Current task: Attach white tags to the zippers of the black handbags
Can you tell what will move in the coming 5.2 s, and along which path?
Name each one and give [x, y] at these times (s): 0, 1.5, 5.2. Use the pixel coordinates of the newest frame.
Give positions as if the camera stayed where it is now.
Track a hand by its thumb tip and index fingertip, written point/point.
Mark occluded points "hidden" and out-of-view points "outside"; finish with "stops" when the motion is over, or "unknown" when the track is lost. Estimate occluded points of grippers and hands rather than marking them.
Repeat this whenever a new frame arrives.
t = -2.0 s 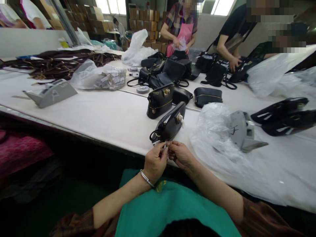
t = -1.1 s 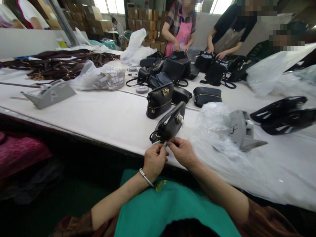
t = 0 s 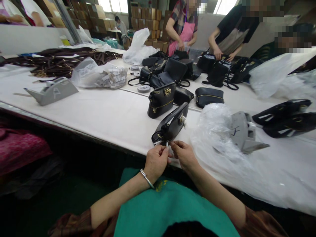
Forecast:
black handbag with gold clasp: [171, 124] [170, 126] [291, 124]
black handbag with gold clasp: [209, 97] [209, 97] [226, 93]
left hand: [168, 148]/[170, 152] [158, 146]/[156, 143] [211, 94]/[204, 92]
right hand: [169, 143]/[170, 147] [172, 149]/[168, 147] unknown

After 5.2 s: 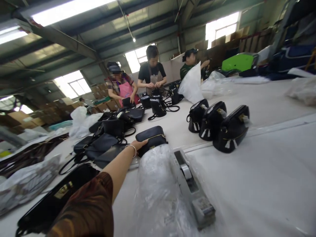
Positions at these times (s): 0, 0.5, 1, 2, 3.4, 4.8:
black handbag with gold clasp: [152, 139] [139, 126] outside outside outside outside
left hand: [147, 140]/[141, 142] [135, 126]/[133, 127] outside/[20, 226] outside outside outside

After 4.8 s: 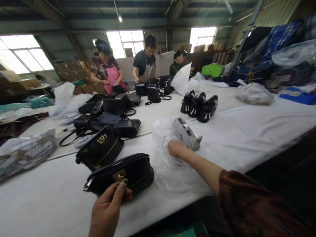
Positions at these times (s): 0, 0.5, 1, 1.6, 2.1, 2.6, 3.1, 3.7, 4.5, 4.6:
small white tag: hidden hidden hidden [181, 142] [139, 194] [138, 197] [151, 190] hidden hidden hidden
left hand: [125, 185]/[125, 184] [124, 185]/[126, 184] [125, 185]/[127, 183] [133, 192]/[136, 194] [143, 198]/[146, 205] [140, 203]/[144, 209] [154, 196]/[153, 205] [189, 172]/[189, 179] [183, 154]/[182, 160] [179, 149]/[177, 154]

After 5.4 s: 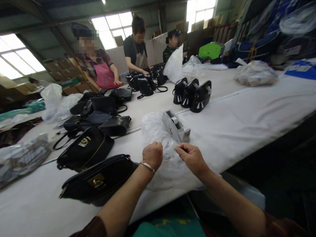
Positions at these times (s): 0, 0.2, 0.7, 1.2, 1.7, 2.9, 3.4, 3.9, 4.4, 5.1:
small white tag: hidden [164, 158] [121, 201] [112, 199] [109, 201] [97, 202] [99, 195] [99, 188] [95, 189] [94, 186]
left hand: [159, 148]/[160, 149] [158, 157]/[160, 153] [117, 209]/[123, 211] [94, 197]/[101, 189] [97, 188]/[106, 186] [88, 195]/[97, 196] [93, 195]/[106, 192] [93, 187]/[104, 181] [92, 195]/[104, 192] [91, 192]/[102, 189]
right hand: [175, 148]/[177, 153] [168, 154]/[171, 161] [120, 201]/[126, 205] [111, 198]/[116, 202] [105, 198]/[114, 203] [91, 199]/[102, 198] [93, 190]/[101, 190] [94, 188]/[103, 187] [92, 187]/[99, 186] [92, 184]/[100, 184]

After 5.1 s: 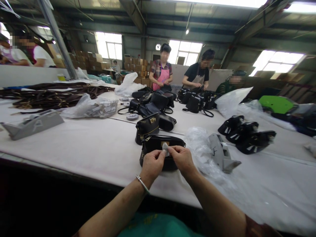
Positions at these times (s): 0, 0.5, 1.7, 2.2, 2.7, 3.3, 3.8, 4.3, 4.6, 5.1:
black handbag with gold clasp: [163, 149] [160, 151] [161, 157] [163, 157] [163, 156] [162, 156] [164, 152] [163, 150] [163, 149] [166, 152]
small white tag: [165, 149] [166, 152] [167, 160] [169, 160] [168, 160] [167, 158] [167, 154] stops
left hand: [166, 152]/[167, 154] [168, 150]/[169, 155] [170, 161]/[167, 163] [170, 164]/[168, 166] [169, 164]/[168, 165] [170, 161]/[169, 165] [170, 158]/[166, 159] [170, 157]/[164, 157] [169, 157]/[164, 157] [169, 156]/[167, 158]
right hand: [167, 147]/[166, 151] [169, 144]/[166, 137] [168, 152]/[168, 150] [182, 154]/[178, 153] [170, 161]/[167, 159] [176, 151]/[177, 156] [251, 152]/[249, 154] [233, 154]/[236, 156] [240, 164]/[240, 166] [220, 164]/[219, 165]

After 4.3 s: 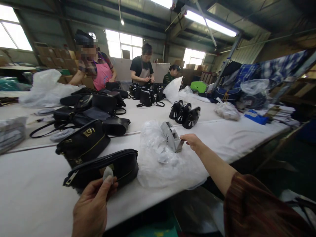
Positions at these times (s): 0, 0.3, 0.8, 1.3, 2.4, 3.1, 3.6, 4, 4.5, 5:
black handbag with gold clasp: [103, 172] [102, 171] [106, 173] [99, 178] [98, 182] [104, 181] [103, 182] [103, 184] [105, 184] [99, 186]
small white tag: [108, 174] [108, 174] [108, 173] [105, 182] [106, 185] [109, 185] [109, 187] [109, 189] [111, 190] [107, 192]
left hand: [113, 177]/[108, 179] [112, 177]/[108, 178] [110, 177]/[111, 180] [108, 185]/[110, 187] [107, 190]/[107, 184] [109, 187]/[111, 185] [111, 187]/[113, 187] [110, 192]/[113, 191] [111, 194]/[115, 195] [112, 192]/[113, 196]
right hand: [179, 136]/[181, 137] [184, 143]/[185, 145] [168, 154]/[168, 154] [103, 184]/[104, 189] [106, 178]/[113, 187] [115, 185]/[113, 185] [114, 185]/[110, 187] [116, 186]/[109, 190] [116, 185]/[116, 190] [107, 193]/[106, 196]

